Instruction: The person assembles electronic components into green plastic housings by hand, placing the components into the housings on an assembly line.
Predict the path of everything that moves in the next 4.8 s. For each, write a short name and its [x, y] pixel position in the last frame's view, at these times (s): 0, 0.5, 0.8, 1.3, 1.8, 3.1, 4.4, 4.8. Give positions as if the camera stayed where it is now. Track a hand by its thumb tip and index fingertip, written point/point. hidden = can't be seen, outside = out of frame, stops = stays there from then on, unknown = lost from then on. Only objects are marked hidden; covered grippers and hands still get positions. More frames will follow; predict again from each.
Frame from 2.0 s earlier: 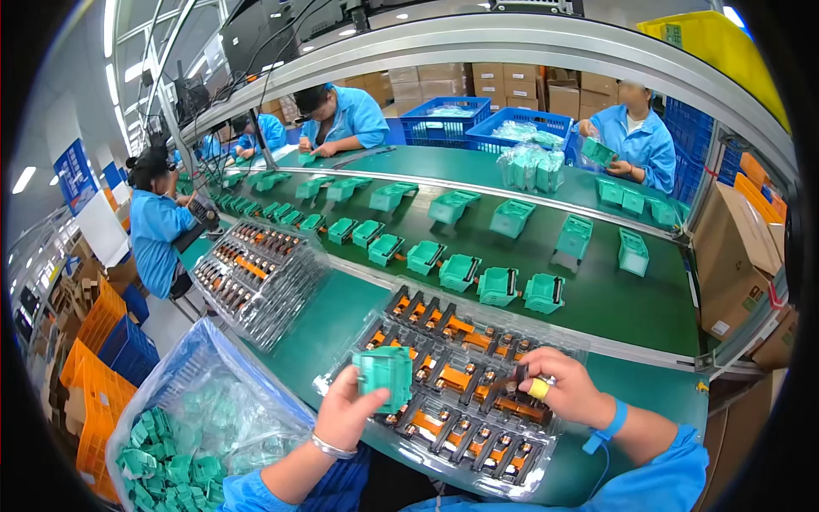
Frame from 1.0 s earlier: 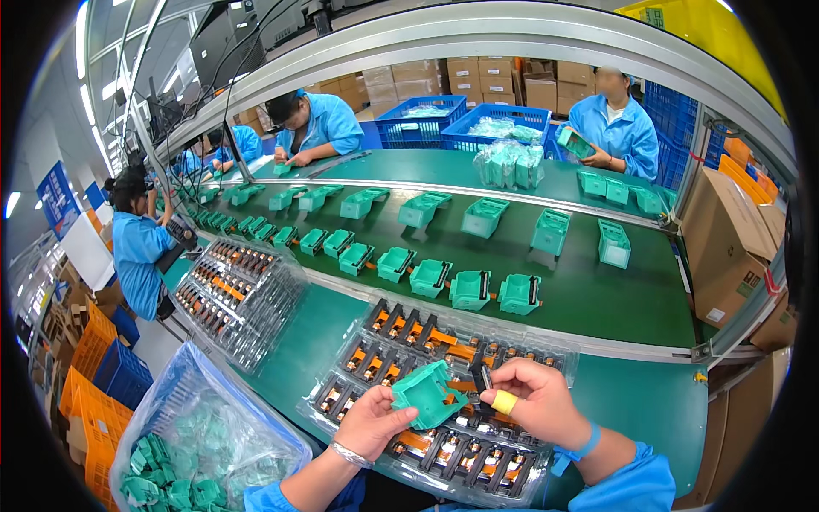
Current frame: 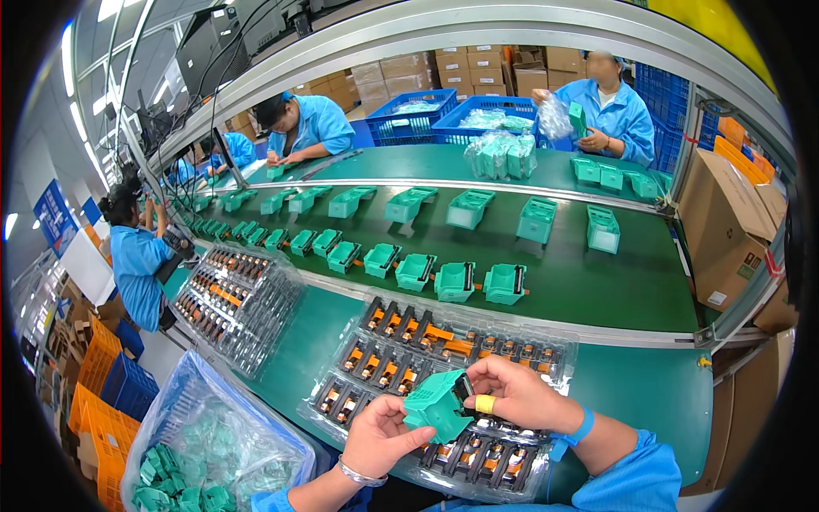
green plastic housing: [438, 406] [452, 418] [507, 381] [558, 293] [513, 292] stops
black component with orange ribbon: [463, 390] [478, 393] [528, 363] [575, 286] [532, 286] stops
green plastic housing: hidden hidden hidden hidden hidden [385, 412] [448, 426] [457, 433]
black component with orange ribbon: hidden hidden hidden hidden hidden [514, 349] [476, 406] [480, 415]
left hand: [429, 433]/[413, 411] [438, 449]/[417, 415] [309, 456]/[294, 434] outside outside [384, 400]/[395, 389] [446, 442]/[427, 412] [453, 455]/[437, 421]
right hand: [467, 397]/[469, 386] [489, 407]/[492, 393] [544, 383]/[541, 377] [580, 283]/[582, 285] [577, 282]/[575, 282] [517, 355]/[517, 350] [484, 420]/[483, 408] [482, 428]/[485, 416]

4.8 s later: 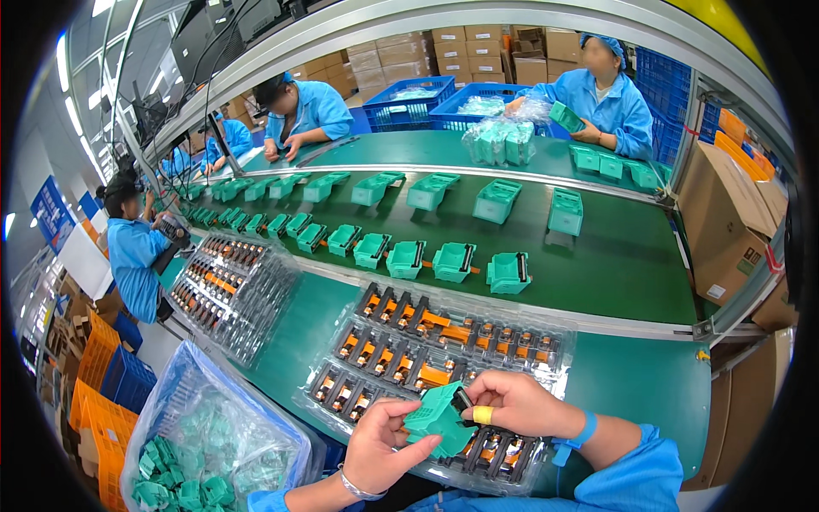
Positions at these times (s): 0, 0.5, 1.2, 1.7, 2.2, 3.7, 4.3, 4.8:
green plastic housing: [439, 420] [493, 395] [545, 288] [494, 278] stops
black component with orange ribbon: [462, 402] [519, 380] [570, 273] [530, 272] stops
green plastic housing: hidden hidden hidden hidden [218, 449] [402, 419] [414, 427] [525, 330]
black component with orange ribbon: hidden hidden hidden hidden [450, 383] [427, 398] [435, 410] [551, 315]
left hand: [435, 442]/[420, 407] [386, 452]/[358, 406] outside outside/[229, 511] [197, 439]/[209, 429] [401, 442]/[389, 398] [409, 458]/[394, 408] [259, 454]/[250, 431]
right hand: [466, 416]/[470, 403] [522, 405]/[517, 397] [583, 261]/[586, 264] [577, 259]/[574, 257] [472, 387]/[460, 380] [444, 408]/[444, 397] [443, 421]/[443, 405] [563, 327]/[562, 317]

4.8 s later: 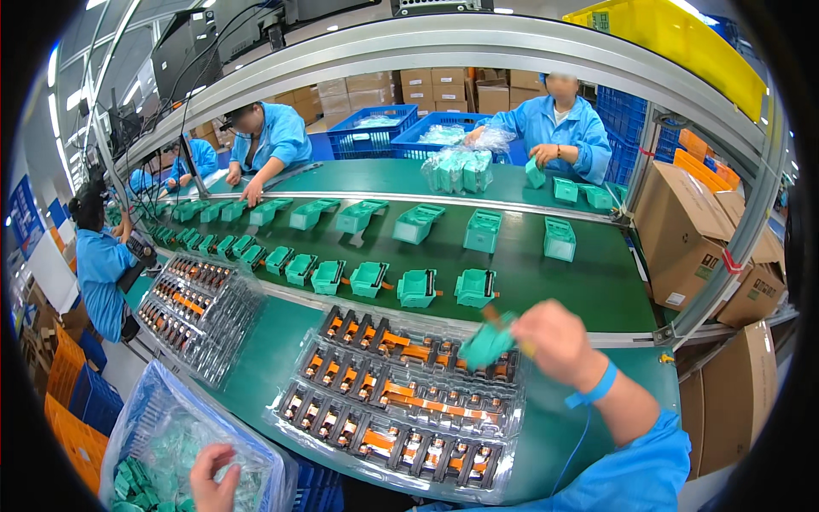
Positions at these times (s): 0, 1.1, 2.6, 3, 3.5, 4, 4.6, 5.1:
green plastic housing: [488, 342] [480, 295] stops
black component with orange ribbon: [511, 328] [494, 291] stops
green plastic housing: hidden outside [376, 423] [382, 430] [401, 430] [542, 293] [490, 307] [490, 307]
black component with orange ribbon: hidden [390, 387] [399, 406] [405, 414] [422, 405] [560, 287] [505, 301] [505, 301]
left hand: [237, 472]/[226, 450] outside/[183, 509] [380, 454]/[369, 432] [386, 461]/[371, 448] [387, 458]/[359, 425] [199, 466]/[187, 452] [160, 511]/[150, 505] [138, 475]/[118, 463]
right hand: [523, 339]/[521, 329] [395, 392]/[385, 380] [411, 420]/[415, 407] [411, 426]/[413, 411] [438, 431]/[433, 422] [559, 295]/[566, 291] [547, 278]/[554, 271] [529, 333]/[531, 332]

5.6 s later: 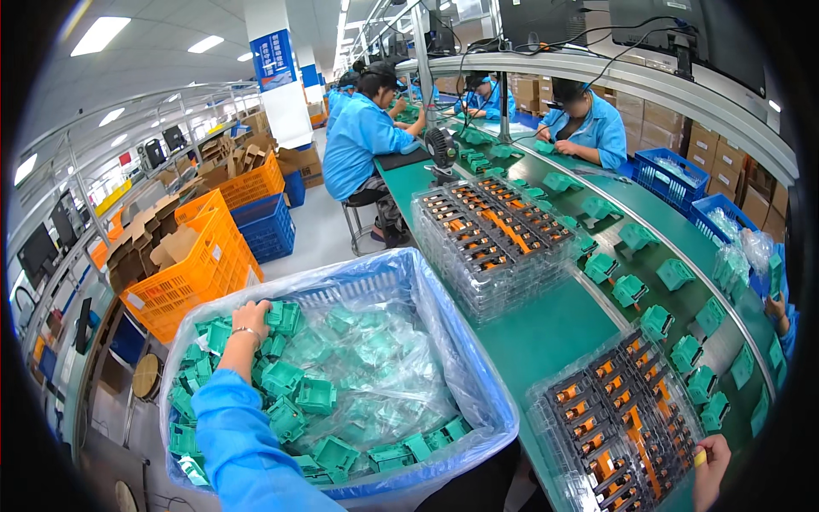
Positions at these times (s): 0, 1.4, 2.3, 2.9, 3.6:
green plastic housing: [280, 316] [594, 429] [604, 426] [609, 441] [612, 456]
black component with orange ribbon: hidden [617, 403] [679, 419] [651, 432] [638, 447]
left hand: [261, 326]/[269, 308] [575, 453]/[593, 415] [597, 426]/[595, 417] [603, 450]/[590, 423] [603, 468]/[599, 437]
right hand: [701, 452]/[701, 446] [614, 423]/[618, 402] [670, 433]/[678, 427] [651, 448]/[657, 440] [635, 456]/[637, 447]

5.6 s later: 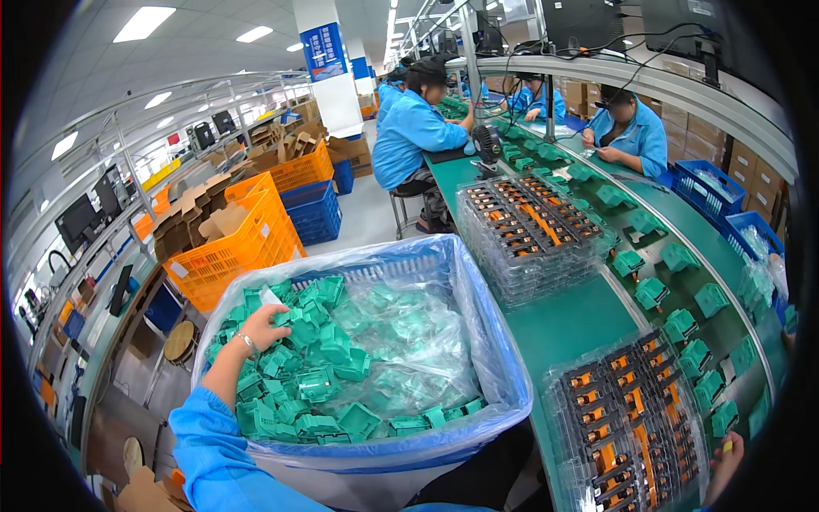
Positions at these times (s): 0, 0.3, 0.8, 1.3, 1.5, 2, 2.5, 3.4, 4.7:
green plastic housing: [287, 317] [372, 327] [630, 463] [610, 402] [608, 401] [607, 394] [614, 430] [616, 443] [724, 426]
black component with orange ribbon: hidden hidden hidden [671, 386] [659, 380] [684, 377] [673, 420] [643, 439] [732, 432]
left hand: [285, 333]/[285, 312] [359, 338]/[361, 312] [616, 473]/[653, 426] [606, 414]/[608, 393] [602, 413]/[605, 386] [596, 407]/[598, 379] [604, 443]/[608, 407] [602, 455]/[615, 419] [331, 323]/[328, 307]
right hand: [731, 439]/[731, 437] [731, 446]/[732, 443] [627, 498]/[642, 477] [670, 393]/[671, 380] [656, 387]/[660, 378] [676, 386]/[684, 379] [665, 436]/[675, 420] [639, 447]/[647, 442] [726, 432]/[727, 437]

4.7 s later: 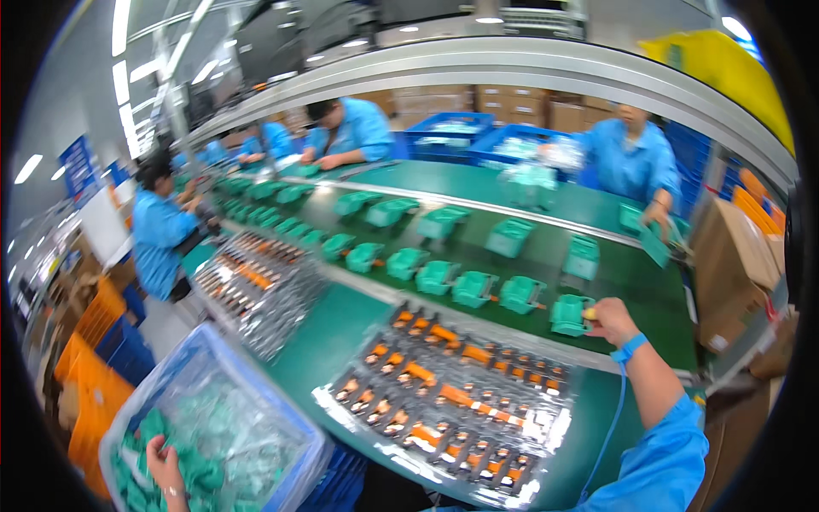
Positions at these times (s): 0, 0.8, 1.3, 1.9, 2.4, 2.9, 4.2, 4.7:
green plastic housing: [571, 315] [522, 309] stops
black component with orange ribbon: [587, 312] [536, 307] stops
green plastic housing: hidden [156, 424] [154, 427] [203, 405] [366, 394] [395, 402] [407, 427] [440, 404]
black component with orange ribbon: hidden hidden hidden [434, 330] [440, 324] [452, 385] [432, 415] [466, 388]
left hand: [169, 446]/[159, 434] [152, 434]/[140, 417] [157, 445]/[143, 432] [186, 414]/[197, 391] [344, 401]/[378, 380] [370, 402]/[394, 393] [396, 438]/[399, 413] [396, 442]/[379, 383]
right hand: [585, 311]/[590, 314] [582, 284]/[584, 282] [522, 349]/[523, 344] [435, 334]/[434, 324] [438, 320]/[448, 313] [454, 394]/[458, 371] [432, 427]/[440, 416] [473, 414]/[469, 403]

